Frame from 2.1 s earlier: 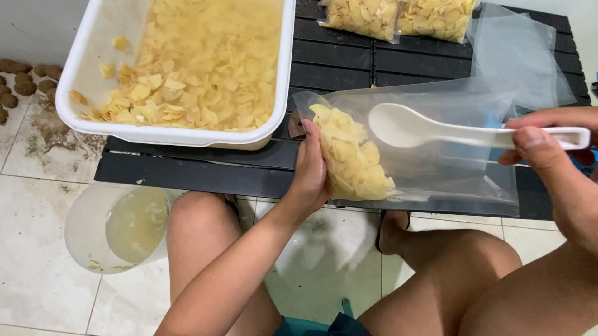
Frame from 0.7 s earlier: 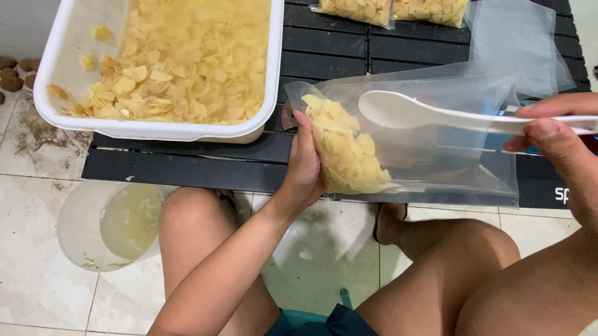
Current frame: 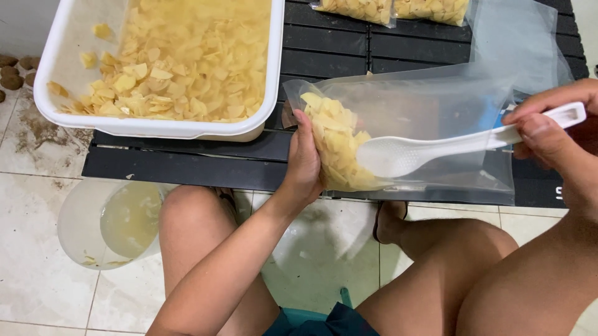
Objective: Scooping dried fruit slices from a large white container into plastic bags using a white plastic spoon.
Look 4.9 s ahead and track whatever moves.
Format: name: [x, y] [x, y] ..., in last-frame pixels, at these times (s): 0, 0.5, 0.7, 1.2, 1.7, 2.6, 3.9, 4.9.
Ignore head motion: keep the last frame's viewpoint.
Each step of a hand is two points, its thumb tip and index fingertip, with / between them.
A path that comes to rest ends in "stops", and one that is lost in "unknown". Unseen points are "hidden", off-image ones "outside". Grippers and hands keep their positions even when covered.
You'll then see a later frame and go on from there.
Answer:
clear plastic bag partly filled with yellow slices: [400, 133] [398, 136] [397, 131] [400, 132] [398, 136] [399, 130] [395, 127] [392, 180]
white plastic spoon: [464, 144] [454, 154] [469, 145] [462, 150] [452, 154] [470, 150] [466, 110] [470, 189]
left hand: [296, 113]/[342, 108] [295, 114]/[346, 115] [294, 113]/[345, 113] [294, 113]/[346, 112] [294, 113]/[345, 112] [344, 151]/[337, 114] [344, 141]/[339, 114] [340, 169]/[361, 142]
right hand: [518, 115]/[508, 118] [513, 121]/[503, 123] [562, 120]/[542, 116] [534, 118]/[517, 117] [522, 121]/[509, 119] [546, 120]/[529, 118] [520, 79]/[515, 83] [499, 106]/[467, 152]

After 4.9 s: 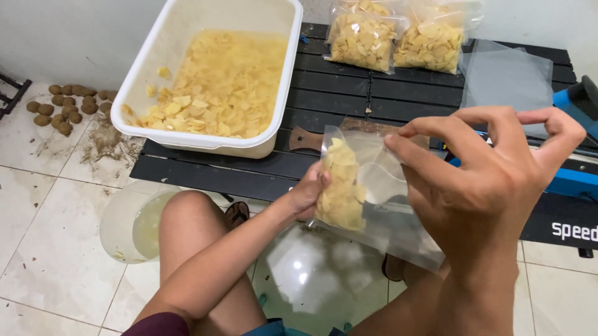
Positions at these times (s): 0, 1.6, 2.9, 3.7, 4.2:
clear plastic bag partly filled with yellow slices: [374, 191] [160, 90] [88, 64] [87, 61] [61, 62]
white plastic spoon: [394, 175] hidden [228, 67] [225, 33] [206, 56]
left hand: [325, 175]/[353, 161] [99, 136]/[119, 112] [32, 118]/[62, 105] [24, 119]/[62, 99] [25, 124]/[76, 91]

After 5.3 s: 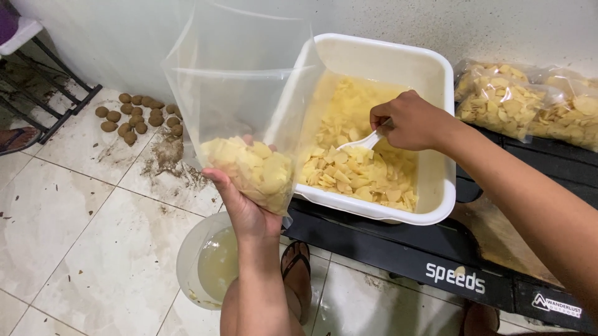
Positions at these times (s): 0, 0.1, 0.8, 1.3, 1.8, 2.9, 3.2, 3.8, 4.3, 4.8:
clear plastic bag partly filled with yellow slices: [247, 110] [244, 110] [239, 112] [237, 112] [234, 110] [236, 110] [236, 111] [237, 111] [234, 113] [230, 111]
white plastic spoon: [372, 139] [375, 140] [399, 160] [393, 184] [401, 182] [372, 167] [382, 169] [365, 177] [348, 182] [347, 181]
right hand: [382, 129]/[378, 134] [384, 130]/[381, 136] [410, 154]/[409, 158] [422, 179]/[415, 188] [423, 179]/[418, 180] [383, 165]/[382, 167] [394, 168]/[393, 170] [378, 179]/[378, 177] [365, 182]/[366, 187] [362, 185]/[363, 187]

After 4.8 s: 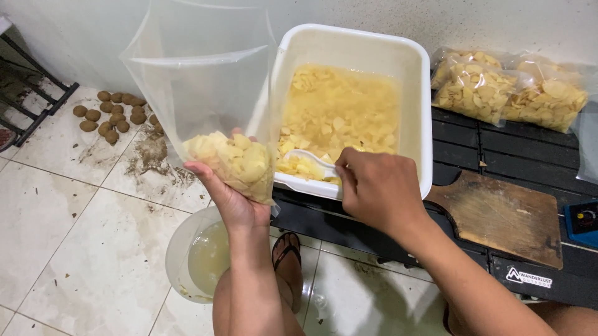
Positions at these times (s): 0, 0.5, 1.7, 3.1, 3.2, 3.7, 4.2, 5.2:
clear plastic bag partly filled with yellow slices: [210, 103] [207, 102] [204, 107] [216, 107] [216, 111] [259, 133] [416, 196] [582, 265]
white plastic spoon: [330, 169] [319, 162] [344, 171] [357, 141] [367, 138] [445, 106] outside outside
left hand: [185, 166]/[216, 133] [184, 167]/[216, 133] [178, 166]/[210, 133] [185, 169]/[215, 135] [185, 168]/[216, 135] [229, 194]/[255, 151] [372, 244]/[338, 200] [521, 266]/[484, 224]
right hand: [345, 172]/[346, 174] [329, 165]/[328, 163] [363, 168]/[353, 167] [395, 135]/[379, 132] [406, 133]/[389, 130] [513, 111]/[503, 108] outside outside

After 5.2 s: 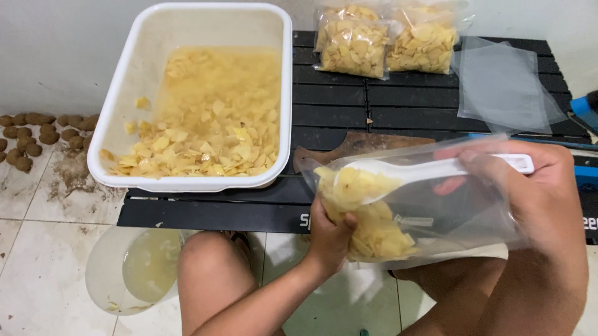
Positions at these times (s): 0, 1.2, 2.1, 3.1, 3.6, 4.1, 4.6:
clear plastic bag partly filled with yellow slices: [411, 205] [390, 190] [399, 186] stops
white plastic spoon: [428, 171] [404, 166] [421, 165] [416, 167] stops
left hand: [349, 220]/[347, 182] [335, 190]/[353, 179] [325, 189]/[355, 173] [324, 190]/[356, 176] [325, 192]/[346, 174] [320, 188]/[340, 170] [318, 187]/[343, 169]
right hand: [459, 157]/[442, 159] [426, 144]/[419, 156] [447, 142]/[434, 153] [436, 142]/[427, 152] [437, 142]/[423, 156] [440, 137]/[427, 161] [442, 136]/[433, 155]

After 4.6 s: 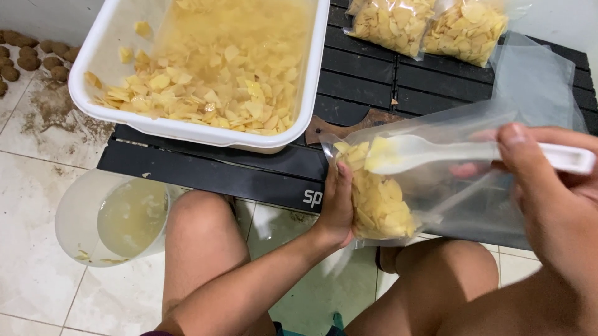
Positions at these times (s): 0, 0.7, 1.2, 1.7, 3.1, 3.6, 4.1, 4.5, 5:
clear plastic bag partly filled with yellow slices: [425, 177] [426, 175] [429, 182] [427, 177] [434, 166] [434, 166] [432, 164] stops
white plastic spoon: [467, 151] [474, 154] [486, 177] [461, 175] [482, 172] [473, 163] [466, 167] [484, 167] [488, 186]
left hand: [338, 162]/[364, 148] [337, 162]/[361, 146] [344, 160]/[368, 152] [348, 161]/[374, 157] [343, 154]/[360, 146] [344, 159]/[357, 144] [344, 157]/[356, 144] stops
right hand: [512, 122]/[490, 144] [527, 126]/[496, 144] [529, 193]/[509, 177] [480, 185]/[462, 170] [531, 158]/[505, 160] [507, 155]/[488, 157] [504, 161]/[482, 157] [556, 173]/[533, 159] [579, 162]/[524, 165]

